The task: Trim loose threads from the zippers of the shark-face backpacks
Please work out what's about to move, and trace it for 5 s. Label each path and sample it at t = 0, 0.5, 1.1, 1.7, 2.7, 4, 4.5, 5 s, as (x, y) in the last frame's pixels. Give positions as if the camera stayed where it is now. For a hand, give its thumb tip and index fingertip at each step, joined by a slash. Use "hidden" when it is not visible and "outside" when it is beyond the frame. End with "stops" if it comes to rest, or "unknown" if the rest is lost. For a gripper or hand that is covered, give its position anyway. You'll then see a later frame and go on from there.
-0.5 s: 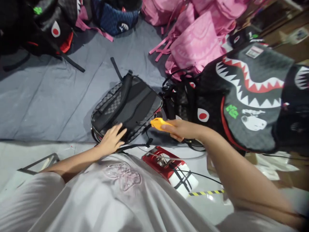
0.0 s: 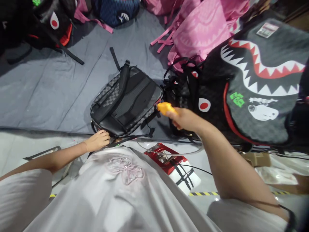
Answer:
yellow corded thread-trimming tool: (167, 110) (174, 127) (162, 121) (159, 122) (152, 124) (161, 125) (156, 124) (166, 131)
left hand: (110, 146)/(110, 145) (122, 123)/(124, 117) (130, 127)/(131, 118) (145, 113)/(142, 106) (140, 112)/(142, 107) (138, 113)/(139, 107) (142, 118)/(144, 107) (128, 108)/(130, 115)
right hand: (164, 114)/(166, 120) (174, 128)/(175, 136) (162, 122)/(162, 127) (154, 125)/(155, 129) (153, 126)/(152, 129) (155, 128)/(153, 130) (155, 127)/(151, 129) (165, 134)/(160, 143)

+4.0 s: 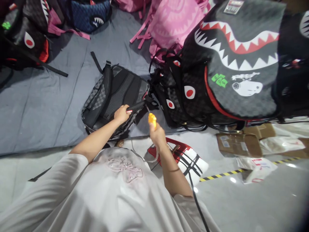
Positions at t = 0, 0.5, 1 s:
yellow corded thread-trimming tool: (152, 120) (148, 120) (156, 125)
left hand: (129, 112)/(129, 107) (134, 116)/(134, 105) (117, 110)/(122, 116)
right hand: (147, 124)/(146, 126) (147, 123)/(145, 125) (155, 129)/(153, 138)

